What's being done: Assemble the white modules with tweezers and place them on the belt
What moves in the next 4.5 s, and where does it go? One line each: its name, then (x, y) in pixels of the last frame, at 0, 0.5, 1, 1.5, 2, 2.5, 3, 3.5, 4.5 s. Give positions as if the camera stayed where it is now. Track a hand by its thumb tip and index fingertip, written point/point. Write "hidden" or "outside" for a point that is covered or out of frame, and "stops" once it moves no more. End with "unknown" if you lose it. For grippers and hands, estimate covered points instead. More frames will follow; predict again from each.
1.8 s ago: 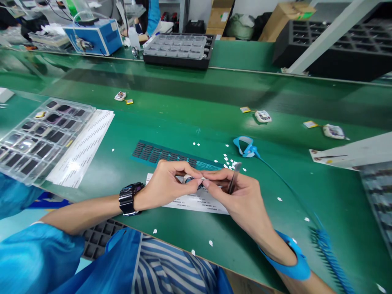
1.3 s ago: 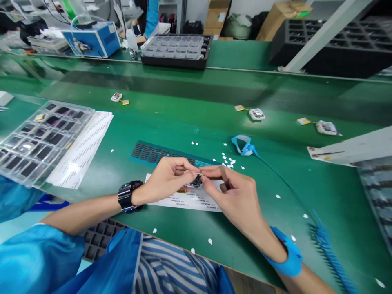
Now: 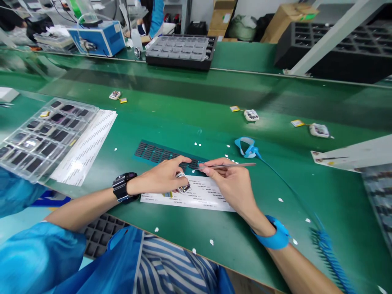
metal tweezers: (227, 166) (221, 164) (219, 157) (252, 155) (255, 160) (251, 174) (246, 185) (244, 187) (255, 187)
white module with battery: (183, 184) (183, 183) (183, 182) (184, 168) (182, 160) (190, 165) (195, 173) stops
left hand: (186, 182)/(191, 163) (187, 179)/(192, 163) (187, 180)/(191, 163) (190, 163)/(188, 165) (190, 155)/(185, 159) (200, 159)/(201, 157) (202, 163)/(205, 165) (203, 165)/(205, 166) (195, 188)/(207, 164)
right hand: (199, 166)/(202, 167) (196, 166)/(198, 166) (199, 164)/(203, 167) (226, 155)/(227, 158) (228, 161)/(228, 162) (212, 175)/(214, 174) (206, 181)/(204, 183) (205, 182)/(202, 185) (210, 183)/(210, 183)

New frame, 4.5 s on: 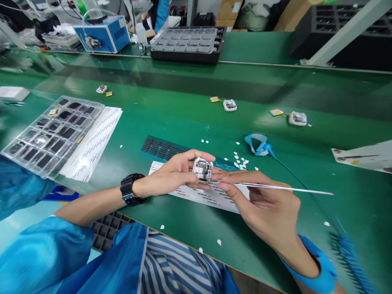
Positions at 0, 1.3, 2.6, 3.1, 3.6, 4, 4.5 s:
metal tweezers: (269, 187) (248, 166) (259, 182) (261, 184) (259, 183) (279, 180) (265, 172)
white module with battery: (203, 169) (201, 174) (201, 167) (201, 167) (200, 168) (190, 163) (165, 102)
left hand: (203, 187)/(215, 161) (203, 183)/(206, 171) (211, 181)/(199, 163) (212, 180)/(199, 163) (210, 170)/(195, 163) (203, 164)/(187, 148) (168, 102)/(169, 94)
right hand: (218, 181)/(218, 181) (223, 174)/(229, 174) (221, 171)/(231, 176) (218, 171)/(230, 177) (216, 173)/(226, 176) (235, 165)/(242, 169) (229, 163)/(231, 165)

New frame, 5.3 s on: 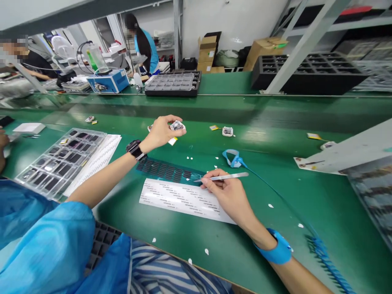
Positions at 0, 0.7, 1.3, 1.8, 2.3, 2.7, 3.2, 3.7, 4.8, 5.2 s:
metal tweezers: (222, 177) (223, 179) (232, 177) (227, 176) (210, 171) (209, 170) (216, 164) (218, 179) (223, 181) (225, 179)
white module with battery: (177, 127) (174, 167) (176, 172) (176, 171) (169, 167) (170, 167) (170, 167) (180, 182) (183, 180) (183, 179)
left hand: (184, 133)/(181, 124) (186, 173)/(187, 161) (188, 175)/(186, 169) (189, 172)/(188, 166) (176, 165)/(174, 161) (176, 166)/(175, 161) (178, 165)/(177, 160) (187, 170)/(198, 175) (191, 197)/(200, 175) (189, 195)/(199, 173)
right hand: (200, 177)/(204, 181) (200, 178)/(205, 182) (212, 174)/(208, 180) (206, 179)/(208, 185) (190, 172)/(192, 176) (189, 172)/(192, 176) (198, 168)/(202, 173) (193, 183)/(196, 187) (197, 185)/(195, 186) (198, 186)/(198, 185)

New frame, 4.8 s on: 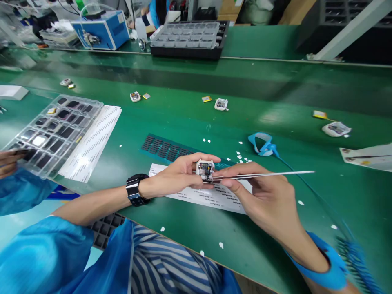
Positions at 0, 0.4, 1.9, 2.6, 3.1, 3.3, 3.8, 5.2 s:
metal tweezers: (262, 175) (268, 174) (309, 156) (281, 154) (244, 158) (231, 156) (233, 149) (263, 172)
white module with battery: (205, 170) (204, 168) (174, 95) (167, 95) (157, 95) stops
white module with battery: (221, 105) (221, 105) (221, 105) (218, 97) (208, 121) (193, 138) (179, 139) (208, 172)
left hand: (211, 189)/(223, 162) (209, 187)/(221, 160) (185, 101)/(182, 92) (202, 109)/(211, 96) (197, 129)/(194, 125) (199, 133)/(192, 134) (186, 139)/(184, 136) (215, 163)/(218, 158)
right hand: (220, 175)/(218, 177) (223, 178)/(223, 177) (265, 150)/(260, 152) (247, 155)/(244, 158) (218, 159)/(215, 160) (211, 158)/(208, 160) (209, 152)/(210, 158) (223, 172)/(221, 177)

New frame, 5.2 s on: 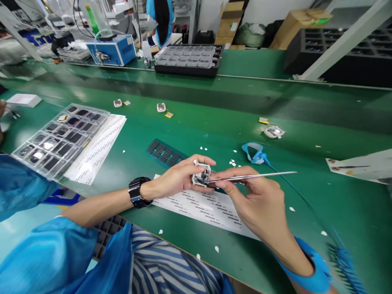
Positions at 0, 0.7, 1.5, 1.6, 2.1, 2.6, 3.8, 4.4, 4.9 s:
metal tweezers: (251, 176) (243, 175) (238, 171) (239, 172) (240, 172) (240, 172) (240, 174) (249, 173) (253, 177)
white module with battery: (202, 174) (204, 179) (208, 185) (209, 186) (208, 186) (209, 186) (208, 186) (204, 177) (203, 177)
left hand: (210, 168)/(213, 164) (213, 180)/(218, 173) (208, 195)/(226, 178) (207, 195)/(227, 178) (203, 195)/(229, 176) (205, 197)/(228, 176) (215, 203)/(231, 177) (209, 191)/(223, 167) (206, 192)/(224, 166)
right hand: (217, 176)/(215, 181) (214, 178)/(213, 185) (212, 182)/(219, 182) (212, 182)/(219, 183) (211, 184)/(220, 184) (210, 184)/(219, 185) (211, 182)/(218, 185) (218, 180)/(223, 180) (218, 183)/(221, 183)

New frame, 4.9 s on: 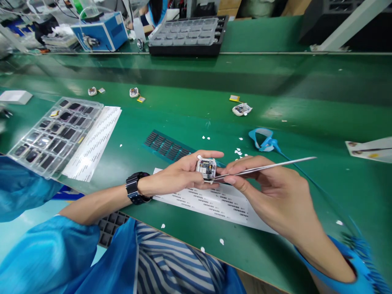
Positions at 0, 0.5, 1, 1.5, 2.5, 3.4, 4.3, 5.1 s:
metal tweezers: (263, 167) (265, 163) (252, 169) (260, 163) (261, 174) (231, 187) (232, 195) (232, 190)
white module with battery: (206, 169) (199, 159) (201, 172) (200, 171) (202, 167) (213, 192) (209, 185) (209, 181)
left hand: (209, 185)/(228, 155) (212, 168)/(213, 147) (212, 181)/(216, 164) (208, 181)/(210, 163) (212, 177)/(209, 158) (217, 198)/(229, 191) (212, 184)/(214, 177) (209, 180)/(212, 174)
right hand: (222, 175)/(225, 175) (234, 172)/(239, 173) (230, 177)/(232, 181) (238, 170)/(240, 174) (223, 169)/(228, 173) (235, 180)/(214, 182) (223, 182)/(216, 185) (225, 179)/(219, 183)

